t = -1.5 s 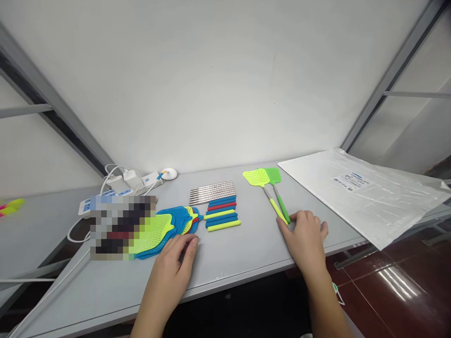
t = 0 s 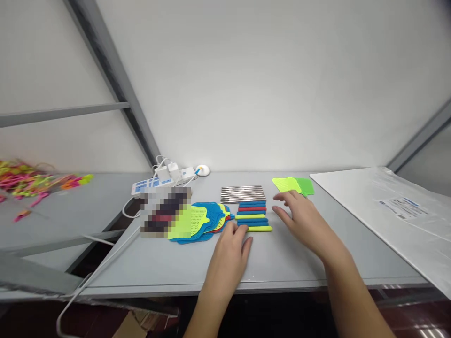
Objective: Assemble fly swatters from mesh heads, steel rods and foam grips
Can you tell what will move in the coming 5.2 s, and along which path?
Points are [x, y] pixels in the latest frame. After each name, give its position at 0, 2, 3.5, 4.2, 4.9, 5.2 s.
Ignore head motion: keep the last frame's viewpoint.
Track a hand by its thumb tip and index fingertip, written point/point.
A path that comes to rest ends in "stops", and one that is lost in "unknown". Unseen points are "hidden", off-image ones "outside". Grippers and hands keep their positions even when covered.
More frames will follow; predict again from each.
lime-yellow foam grip: [258, 229] [255, 263] hidden hidden hidden hidden
telescopic steel rod: hidden [293, 246] [284, 217] [256, 212] [262, 220] [260, 224]
left hand: [249, 238]/[253, 233] [266, 266]/[263, 262] [272, 250]/[271, 235] [260, 214]/[269, 217] [267, 224]/[276, 223] [266, 229]/[272, 231]
right hand: [277, 207]/[275, 201] [406, 201]/[374, 239] [270, 214]/[265, 239] [246, 218]/[240, 239] [252, 228]/[249, 246] [250, 232]/[248, 250]

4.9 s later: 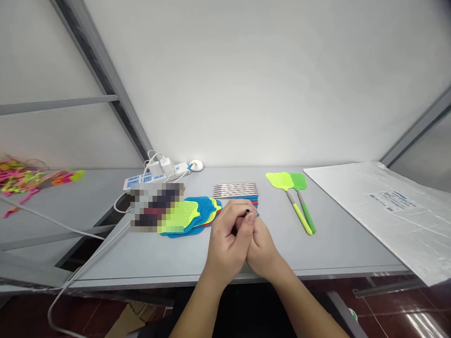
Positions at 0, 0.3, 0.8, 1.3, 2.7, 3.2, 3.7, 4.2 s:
lime-yellow foam grip: hidden hidden hidden [273, 237] [287, 238] [263, 247] [257, 256] [254, 254]
telescopic steel rod: [247, 213] [245, 217] [265, 223] [254, 214] [290, 215] [248, 237] [234, 248] [233, 247]
lime-yellow mesh swatter head: [180, 216] [180, 216] [180, 216] [173, 218] [261, 224] [187, 232] [179, 237] [178, 232]
left hand: [251, 217]/[260, 216] [250, 221]/[256, 223] [267, 228]/[277, 228] [197, 232]/[196, 212] [258, 260]/[222, 223] [199, 240]/[206, 224] [188, 243]/[193, 225] [200, 240]/[207, 234]
right hand: [237, 220]/[234, 238] [235, 225]/[233, 242] [250, 228]/[244, 241] [262, 238]/[262, 235] [273, 240]/[265, 227] [259, 252]/[250, 247] [251, 258]/[244, 259] [253, 258]/[243, 249]

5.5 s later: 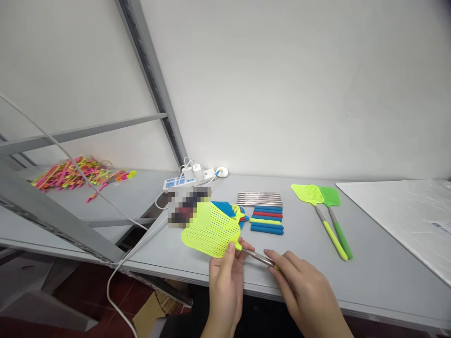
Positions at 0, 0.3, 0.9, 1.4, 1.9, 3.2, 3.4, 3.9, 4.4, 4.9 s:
lime-yellow foam grip: hidden hidden hidden hidden hidden [342, 282] [336, 287] [425, 258] [398, 253] outside
telescopic steel rod: [259, 256] [258, 255] [256, 260] [264, 269] [261, 268] [264, 270] [253, 269] [256, 240] [259, 242] [291, 259]
lime-yellow mesh swatter head: [211, 231] [211, 234] [202, 247] [217, 243] [224, 234] [171, 256] [144, 250] [98, 225] [102, 226] [147, 214]
left hand: [231, 243]/[242, 242] [232, 252]/[239, 246] [221, 241]/[235, 224] [238, 246]/[255, 235] [251, 256]/[271, 250] [257, 262]/[266, 270] [242, 260]/[253, 270] [173, 224]/[183, 228] [183, 229]/[195, 232] [214, 234]/[222, 231]
right hand: [274, 268]/[264, 254] [278, 270]/[266, 252] [272, 270]/[264, 258] [275, 279]/[267, 278] [270, 273]/[265, 293] [275, 269]/[274, 276] [274, 272]/[271, 275] [350, 254]/[344, 248] [389, 261]/[443, 273] [390, 264]/[366, 281]

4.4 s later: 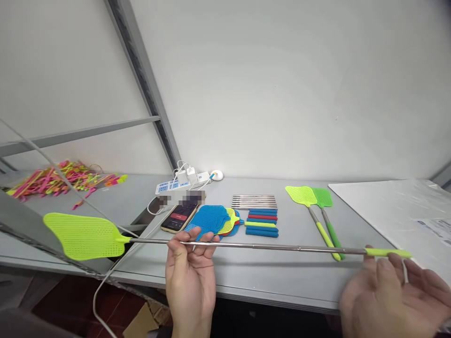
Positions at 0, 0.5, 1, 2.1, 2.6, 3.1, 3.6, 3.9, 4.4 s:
lime-yellow foam grip: [388, 253] outside [442, 293] outside [449, 292] outside [419, 306] [375, 289] [288, 266]
telescopic steel rod: [254, 246] [285, 263] [276, 261] [286, 236] [268, 234] [283, 240] [314, 261] [309, 259] [257, 242]
lime-yellow mesh swatter head: [86, 236] [136, 222] [113, 225] [156, 192] [173, 194] [168, 204] [231, 226] [251, 229] [222, 215]
left hand: [175, 236]/[188, 238] [207, 239]/[216, 236] [235, 243]/[251, 255] [227, 210]/[235, 212] [261, 222]/[273, 227] [174, 213]/[195, 203] [245, 230]/[252, 223] [271, 241]/[285, 241] [230, 217]/[244, 209]
right hand: [380, 260]/[429, 270] [380, 263]/[358, 281] [357, 256]/[345, 271] outside/[450, 288] [419, 273]/[384, 273] [441, 269]/[427, 287] [383, 268]/[361, 281] [338, 256]/[318, 260] [300, 279]/[293, 262]

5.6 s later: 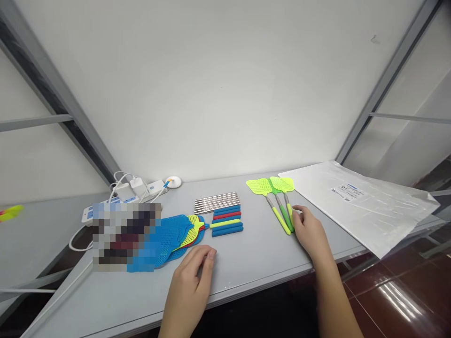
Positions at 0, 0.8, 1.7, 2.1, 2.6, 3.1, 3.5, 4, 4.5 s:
blue foam grip: [228, 231] [228, 231] [228, 231] [228, 231] [228, 231] [228, 231] [231, 243] [207, 264] [234, 291]
telescopic steel rod: hidden hidden hidden hidden hidden hidden [203, 188] [259, 194] [292, 242]
left hand: [214, 254]/[217, 256] [223, 248]/[221, 231] [222, 247]/[218, 232] [222, 248]/[219, 234] [221, 252]/[222, 243] [224, 252]/[219, 237] [221, 256]/[221, 253] [192, 260]/[200, 258] [246, 286]/[249, 276]
right hand: [295, 211]/[292, 209] [283, 221]/[280, 220] [293, 219]/[290, 215] [292, 217]/[288, 216] [231, 218]/[228, 219] [206, 199]/[206, 202] [208, 191]/[207, 190] [263, 188]/[267, 183] [305, 225]/[307, 226]

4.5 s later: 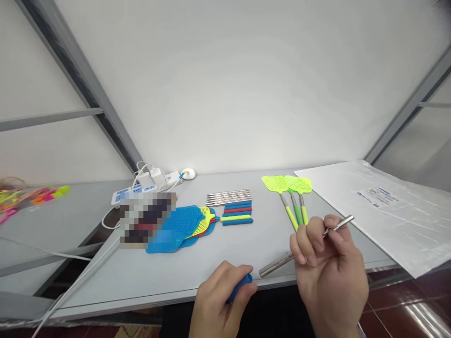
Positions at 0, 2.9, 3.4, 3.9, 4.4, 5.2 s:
blue foam grip: [240, 285] hidden hidden [214, 237] [226, 241] [227, 244]
telescopic steel rod: [307, 246] hidden hidden [229, 219] [244, 224] [247, 227]
blue mesh swatter head: [174, 229] [170, 227] [216, 205] [266, 181] [287, 202] [288, 200]
right hand: [323, 230]/[326, 232] [161, 250]/[161, 235] unknown

